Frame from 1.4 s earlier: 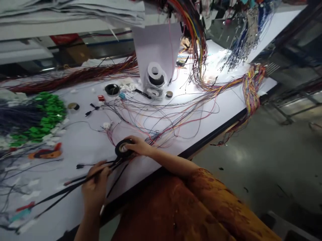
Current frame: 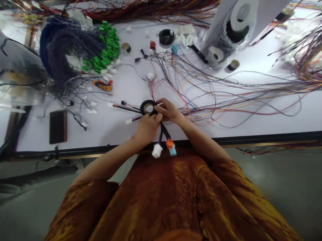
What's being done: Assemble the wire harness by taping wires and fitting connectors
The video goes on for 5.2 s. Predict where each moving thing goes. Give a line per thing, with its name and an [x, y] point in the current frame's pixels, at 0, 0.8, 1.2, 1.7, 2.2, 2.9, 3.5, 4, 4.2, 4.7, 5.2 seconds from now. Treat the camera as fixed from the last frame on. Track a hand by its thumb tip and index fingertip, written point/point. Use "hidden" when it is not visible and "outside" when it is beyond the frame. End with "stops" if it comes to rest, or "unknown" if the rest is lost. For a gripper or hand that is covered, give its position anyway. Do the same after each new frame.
black tape roll: [148, 108] [167, 110] [155, 113] [143, 115] [164, 114] [170, 118] [175, 121] [169, 128] [167, 126] [154, 105] [146, 89]
multicolored wire harness with taped branches: [169, 119] [167, 116] [158, 117] [156, 119] [167, 119] [165, 123] [167, 123] [169, 124] [167, 123] [165, 121] [166, 119]
left hand: [156, 119]/[159, 121] [151, 109]/[150, 112] [156, 112]/[154, 115] [154, 123]/[156, 120] unknown
right hand: [154, 108]/[154, 106] [166, 110]/[166, 101] [150, 133]/[151, 117] [143, 112]/[147, 112] [164, 114]/[161, 103] [159, 126]/[160, 118] [158, 124]/[157, 124] [162, 123]/[162, 126] [161, 121]/[162, 124] [146, 97]/[146, 99] [155, 116]/[156, 120]

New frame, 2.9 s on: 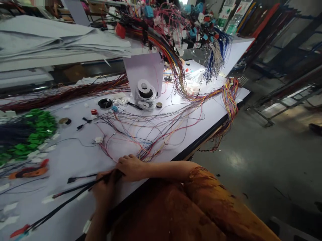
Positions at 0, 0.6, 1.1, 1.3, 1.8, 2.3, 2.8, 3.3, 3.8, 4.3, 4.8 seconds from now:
black tape roll: [127, 163] [133, 163] [129, 174] [127, 174] [104, 161] [92, 150] stops
multicolored wire harness with taped branches: [126, 170] [129, 169] [135, 168] [134, 169] [128, 169] [126, 167] [126, 165] [133, 168] [133, 167] [135, 170] [135, 170]
left hand: [116, 170]/[112, 173] [115, 174]/[115, 174] [117, 176]/[115, 179] [116, 174]/[117, 177] [112, 174]/[114, 175] [99, 179]/[105, 177] [102, 184]/[102, 183] [107, 186]/[108, 186] [98, 195]/[109, 185] [109, 194]/[112, 183] [121, 185]/[124, 176]
right hand: [119, 179]/[118, 169] [118, 176]/[118, 177] [121, 173]/[123, 175] [120, 172]/[122, 173] [94, 158]/[95, 159] [111, 170]/[114, 174] [114, 177]/[114, 174] [133, 171]/[129, 168] [149, 159]/[146, 156] [144, 161]/[143, 158] [102, 142]/[103, 140]

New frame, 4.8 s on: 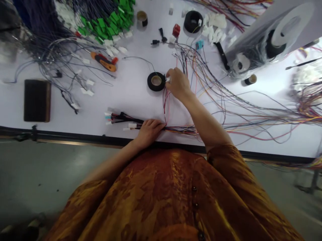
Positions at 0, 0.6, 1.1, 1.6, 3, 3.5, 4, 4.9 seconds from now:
black tape roll: [156, 82] [128, 67] stops
thin dark wire with white connector: hidden hidden hidden [86, 90] [99, 108] [159, 121] [159, 106] [155, 108]
left hand: [160, 131]/[165, 126] [161, 131]/[165, 127] [153, 125]/[155, 118] [92, 95]/[92, 93] unknown
right hand: [165, 79]/[166, 78] [140, 72]/[142, 62] [161, 91]/[159, 83] [142, 101]/[139, 102] [129, 103]/[141, 104] [166, 114]/[168, 111] [161, 110]/[161, 109] [160, 110]/[162, 110]

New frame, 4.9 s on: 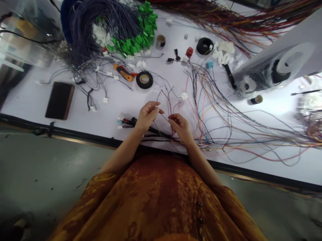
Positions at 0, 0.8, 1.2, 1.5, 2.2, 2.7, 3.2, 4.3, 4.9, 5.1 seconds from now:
multicolored wire harness with taped branches: [182, 141] [182, 141] [182, 141] [182, 141] [182, 141] [182, 141] [182, 141] [186, 139] [189, 139] [190, 139]
thin dark wire with white connector: [165, 117] [153, 109] [151, 112] [149, 114] [148, 115] [149, 115] [152, 118] [141, 119] stops
left hand: [161, 108]/[158, 107] [149, 105]/[149, 108] [143, 110]/[143, 108] [141, 109]/[141, 110] [141, 113]/[141, 111] [142, 111]/[142, 111] [148, 116]/[148, 116] [141, 121]/[141, 118] [200, 112]/[201, 111] [206, 109]/[205, 110]
right hand: [169, 119]/[171, 119] [156, 114]/[158, 108] [153, 102]/[156, 106] [148, 112]/[149, 116] [148, 114]/[152, 120] [149, 115]/[151, 121] [150, 118]/[153, 124] [196, 124]/[201, 124] [207, 132]/[208, 130] [208, 133]/[208, 130]

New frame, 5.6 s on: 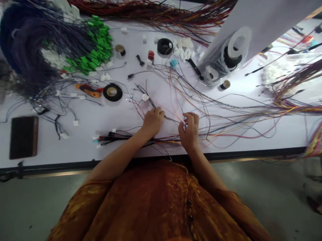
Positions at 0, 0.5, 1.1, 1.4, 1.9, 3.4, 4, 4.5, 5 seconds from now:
multicolored wire harness with taped branches: [170, 140] [168, 139] [167, 139] [166, 138] [165, 139] [167, 139] [165, 139] stops
thin dark wire with white connector: [120, 131] [120, 131] [120, 131] hidden hidden hidden hidden [119, 127] [121, 122]
left hand: [162, 118]/[163, 115] [155, 121]/[158, 116] [154, 115]/[151, 106] [144, 88]/[146, 87] [136, 81]/[137, 77] [129, 111]/[128, 111] [125, 97]/[131, 99] [114, 117]/[111, 106] [110, 125]/[111, 121]
right hand: [181, 122]/[179, 114] [179, 92]/[177, 87] [167, 108]/[166, 109] [165, 115]/[163, 115] [162, 119]/[160, 119] [178, 102]/[178, 106] [173, 104]/[173, 108] [128, 118]/[123, 112] [117, 120]/[119, 121]

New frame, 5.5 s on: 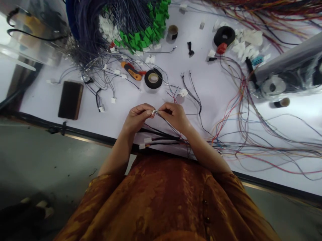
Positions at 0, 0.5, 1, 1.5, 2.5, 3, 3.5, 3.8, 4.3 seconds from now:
thin dark wire with white connector: [157, 113] [158, 117] [159, 117] [160, 120] [164, 118] [163, 118] [164, 119] [164, 119] [154, 115]
left hand: [153, 112]/[153, 112] [157, 115]/[157, 115] [155, 116]/[155, 114] [157, 118]/[158, 113] [162, 115]/[159, 116] [159, 114]/[156, 116] [161, 117]/[158, 118] [160, 116]/[158, 118] [153, 113]/[154, 111]
right hand: [158, 112]/[159, 116] [160, 115]/[161, 117] [162, 116]/[162, 120] [163, 117]/[165, 120] [167, 115]/[168, 118] [167, 117]/[169, 119] [168, 117]/[167, 122] [167, 117]/[166, 122] [165, 119]/[161, 119]

